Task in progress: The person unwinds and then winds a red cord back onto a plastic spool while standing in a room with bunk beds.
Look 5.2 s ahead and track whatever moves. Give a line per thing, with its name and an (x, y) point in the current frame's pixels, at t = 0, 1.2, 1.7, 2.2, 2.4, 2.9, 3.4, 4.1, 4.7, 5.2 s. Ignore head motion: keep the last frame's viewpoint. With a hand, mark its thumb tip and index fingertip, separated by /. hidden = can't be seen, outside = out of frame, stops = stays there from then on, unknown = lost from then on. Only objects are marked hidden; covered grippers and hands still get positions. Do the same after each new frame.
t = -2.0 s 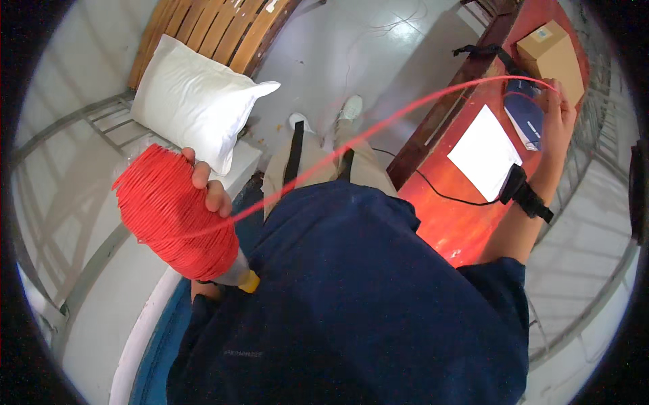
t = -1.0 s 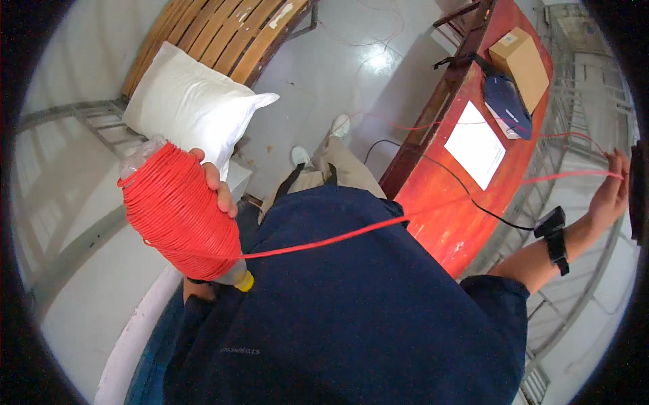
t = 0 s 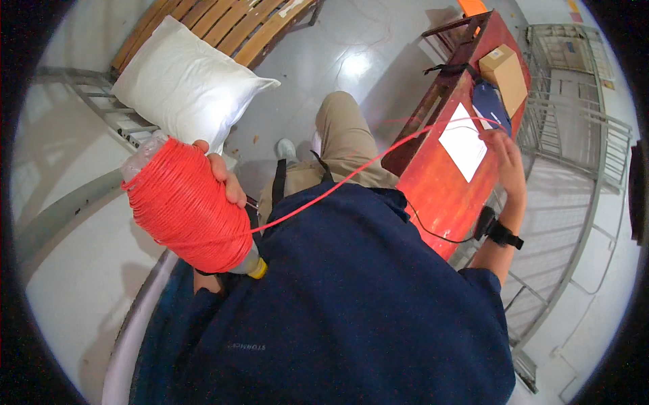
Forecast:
plastic bottle spool wound with red cord: (190, 207) (294, 112) (302, 30) outside outside outside outside outside stops
loose strand of red cord: (385, 153) (468, 73) (418, 27) outside outside outside outside outside outside outside
left hand: (155, 221)/(206, 136) (236, 102)/(306, 60) outside/(311, 2) outside outside outside outside outside outside outside
right hand: (497, 133)/(485, 138) (606, 115)/(598, 111) (481, 51)/(482, 31) outside outside outside outside outside outside outside

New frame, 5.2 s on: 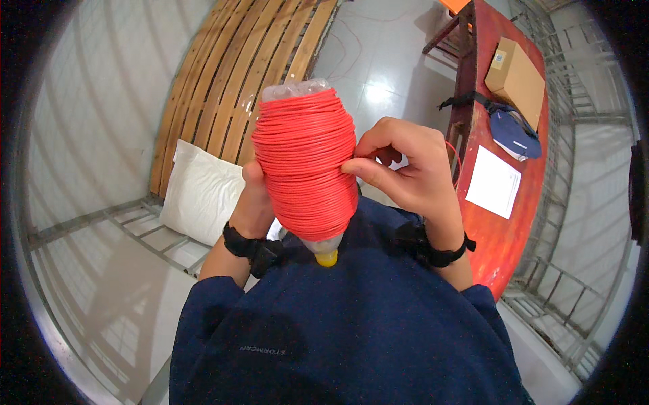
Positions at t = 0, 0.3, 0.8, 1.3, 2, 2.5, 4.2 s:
plastic bottle spool wound with red cord: (306, 165) (306, 164) (305, 168) (255, 178) (289, 150) (384, 127) outside
loose strand of red cord: (349, 160) (359, 158) (354, 160) (411, 168) (429, 159) (428, 122) outside
left hand: (247, 165)/(314, 118) (249, 162)/(315, 119) (234, 162)/(316, 118) (189, 194)/(259, 124) (222, 157)/(308, 111) (324, 103)/(380, 91) outside
right hand: (346, 169)/(362, 154) (358, 164)/(371, 152) (352, 167)/(364, 153) (297, 181)/(315, 169) (349, 152)/(362, 146) (432, 128)/(435, 121) outside

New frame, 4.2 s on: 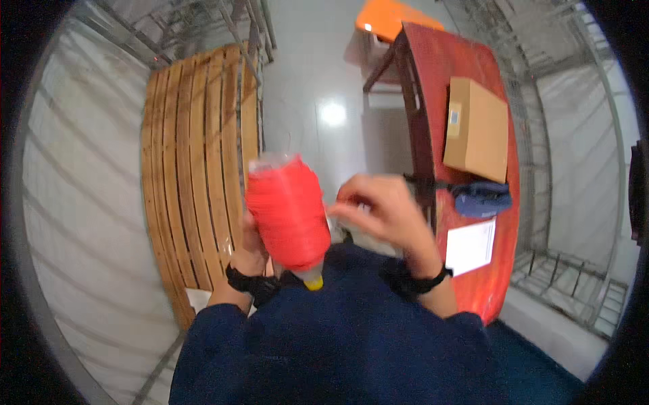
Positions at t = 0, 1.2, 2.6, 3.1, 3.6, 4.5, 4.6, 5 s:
plastic bottle spool wound with red cord: (288, 215) (350, 51) outside outside outside outside outside outside
loose strand of red cord: (330, 208) (397, 54) outside outside outside outside outside outside
left hand: (241, 218)/(290, 176) (300, 30)/(349, 37) outside outside outside outside outside outside
right hand: (331, 211)/(346, 204) (421, 45)/(420, 47) outside outside outside outside outside outside

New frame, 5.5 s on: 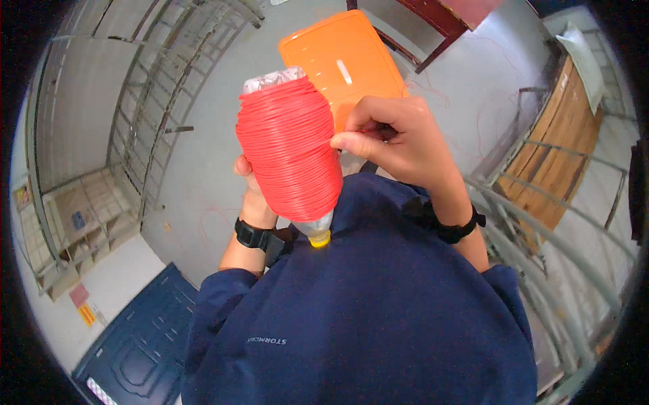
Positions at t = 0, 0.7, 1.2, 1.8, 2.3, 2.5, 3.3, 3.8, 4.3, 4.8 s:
plastic bottle spool wound with red cord: (290, 151) (246, 194) (232, 205) (240, 203) (235, 202) (240, 197) (298, 177) (417, 155) (395, 174) (324, 224)
loose strand of red cord: (338, 136) (269, 202) (261, 207) (268, 212) (266, 213) (266, 211) (343, 194) (474, 171) (451, 180) (360, 238)
left hand: (213, 164)/(286, 99) (205, 210)/(264, 148) (194, 210)/(245, 165) (197, 223)/(247, 162) (187, 219)/(257, 149) (181, 209)/(259, 145) (237, 179)/(317, 127) (371, 123)/(417, 100) (330, 155)/(394, 116) (257, 210)/(334, 169)
right hand: (337, 142)/(357, 137) (263, 206)/(287, 209) (254, 214)/(275, 213) (257, 225)/(283, 225) (261, 220)/(280, 216) (262, 217)/(283, 213) (333, 206)/(356, 198) (455, 182)/(475, 173) (442, 189)/(457, 184) (344, 247)/(370, 238)

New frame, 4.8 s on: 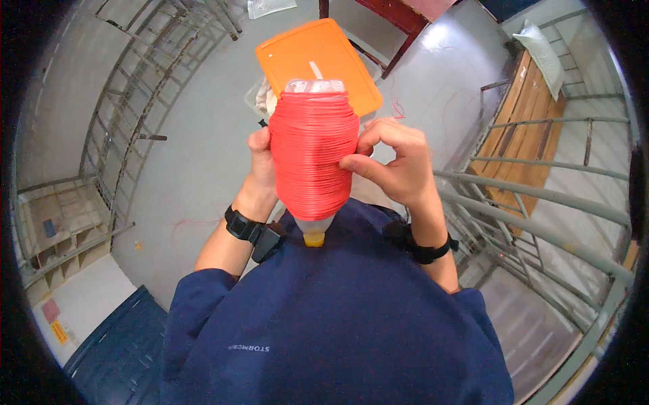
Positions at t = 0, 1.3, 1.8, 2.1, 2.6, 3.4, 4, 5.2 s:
plastic bottle spool wound with red cord: (313, 156) hidden (255, 320) (219, 325) (178, 329) (160, 335) (158, 330) (160, 322)
loose strand of red cord: (354, 154) (331, 268) (278, 331) (249, 343) (192, 341) (180, 343) (172, 339) (171, 334)
right hand: (338, 166)/(364, 155) (317, 273)/(339, 272) (269, 335)/(286, 333) (241, 347)/(256, 345) (189, 343)/(199, 344) (177, 343)/(183, 340) (169, 340)/(178, 343) (169, 336)/(174, 335)

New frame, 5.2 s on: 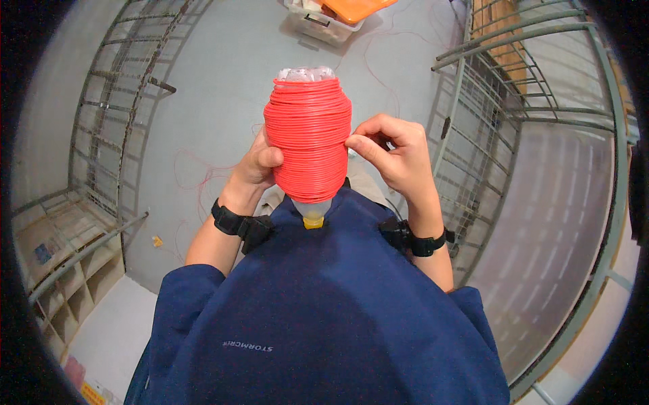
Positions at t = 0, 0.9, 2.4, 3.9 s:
plastic bottle spool wound with red cord: (307, 141) (296, 136) (315, 136) outside
loose strand of red cord: (350, 138) (345, 125) (372, 142) outside
left hand: (277, 152)/(313, 108) (224, 126)/(309, 91) (252, 126)/(316, 85) outside
right hand: (348, 141)/(355, 139) (333, 131)/(347, 135) (350, 151)/(376, 145) outside

